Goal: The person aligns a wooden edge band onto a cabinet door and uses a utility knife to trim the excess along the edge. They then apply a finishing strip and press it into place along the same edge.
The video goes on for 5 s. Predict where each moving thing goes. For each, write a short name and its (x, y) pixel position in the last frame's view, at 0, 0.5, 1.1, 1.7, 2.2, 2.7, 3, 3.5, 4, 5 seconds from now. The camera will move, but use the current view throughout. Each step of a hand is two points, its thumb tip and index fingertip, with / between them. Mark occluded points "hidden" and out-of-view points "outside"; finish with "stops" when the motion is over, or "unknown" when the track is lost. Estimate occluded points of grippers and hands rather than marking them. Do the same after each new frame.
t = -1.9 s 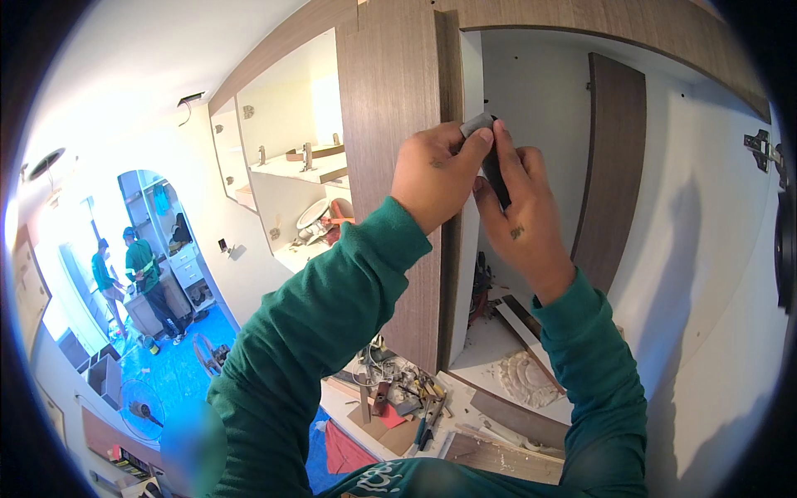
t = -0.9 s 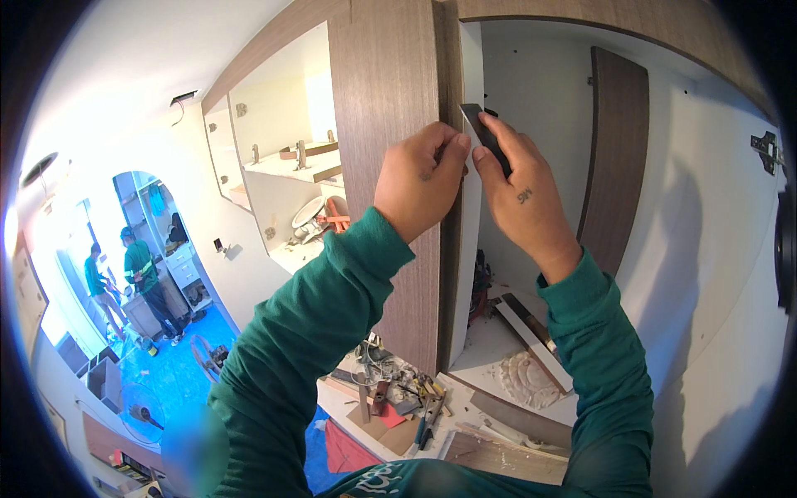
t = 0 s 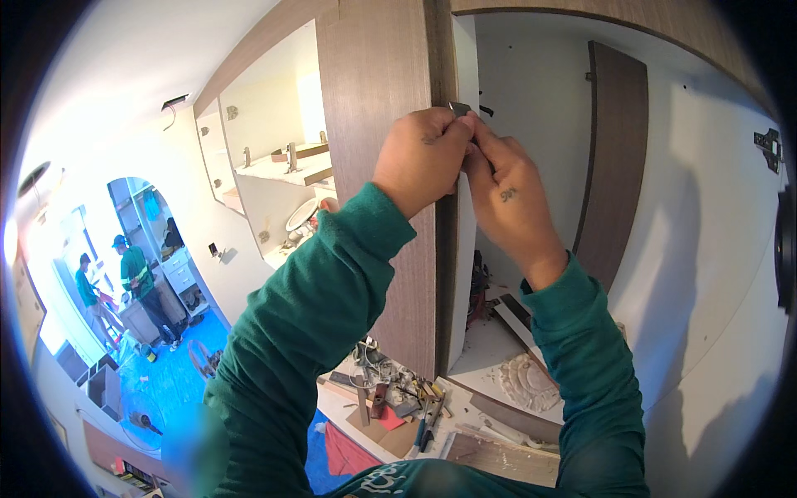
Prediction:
flat dark metal trimming blade: (468, 126) (471, 125) (473, 134) (474, 126) (471, 129) (472, 118) (470, 127) (470, 121) (468, 118) (466, 109)
left hand: (467, 119)/(461, 152) (469, 116)/(464, 145) (458, 111)/(449, 130) (467, 106)/(453, 122) (456, 106)/(446, 124) (464, 99)/(449, 115) (458, 101)/(446, 120) (461, 96)/(447, 113) (456, 96)/(444, 113) (458, 85)/(442, 104)
right hand: (471, 150)/(471, 120) (471, 143)/(471, 121) (462, 142)/(469, 112) (468, 137)/(470, 113) (464, 133)/(467, 109) (467, 129)/(468, 108) (461, 132)/(466, 107) (464, 127)/(465, 104) (462, 127)/(466, 102) (460, 117)/(462, 92)

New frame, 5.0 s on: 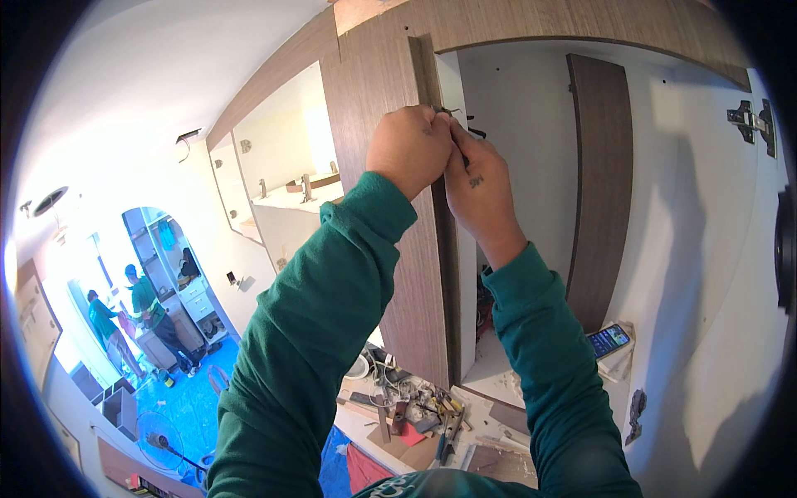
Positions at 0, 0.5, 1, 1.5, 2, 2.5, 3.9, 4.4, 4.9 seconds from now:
flat dark metal trimming blade: (455, 136) (461, 127) (453, 127) (453, 126) (454, 120) (453, 120) (447, 110) stops
left hand: (445, 115)/(434, 133) (450, 108)/(439, 125) (444, 107)/(433, 125) (443, 104)/(432, 120) (443, 100)/(435, 113) (442, 97)/(433, 116) (438, 95)/(429, 110) (446, 95)/(435, 105) (438, 94)/(435, 112)
right hand: (450, 144)/(450, 121) (454, 136)/(453, 118) (448, 134)/(449, 116) (447, 130)/(448, 113) (447, 124)/(447, 109) (443, 122)/(441, 105) (441, 116)/(441, 102) (446, 111)/(442, 99) (445, 110)/(444, 97)

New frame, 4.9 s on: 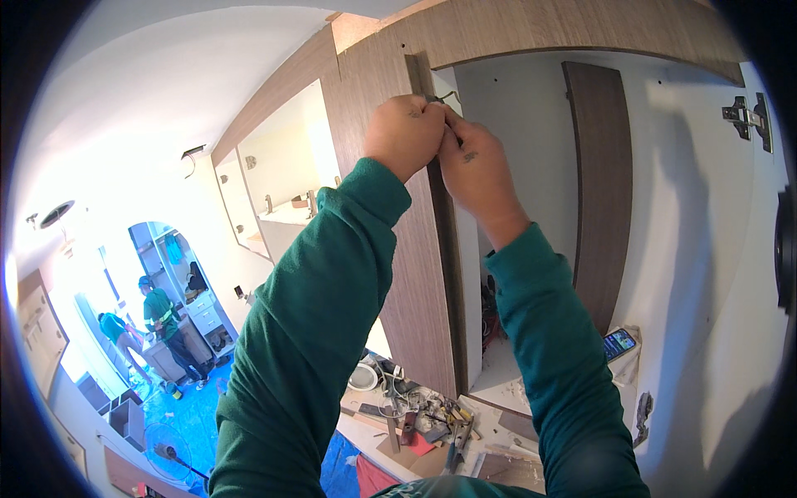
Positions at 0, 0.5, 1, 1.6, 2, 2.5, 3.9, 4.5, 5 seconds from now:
flat dark metal trimming blade: (446, 123) (448, 124) (451, 122) (448, 139) (447, 135) (452, 128) (444, 121) stops
left hand: (434, 111)/(432, 129) (440, 110)/(431, 132) (441, 110)/(438, 126) (443, 127)/(437, 149) (441, 120)/(439, 141) (444, 118)/(440, 135) (436, 111)/(439, 128) (445, 104)/(439, 126) (437, 104)/(435, 124)
right hand: (441, 127)/(440, 114) (443, 130)/(441, 117) (446, 127)/(443, 116) (442, 146)/(443, 129) (444, 140)/(443, 127) (448, 133)/(442, 125) (441, 125)/(436, 121) stops

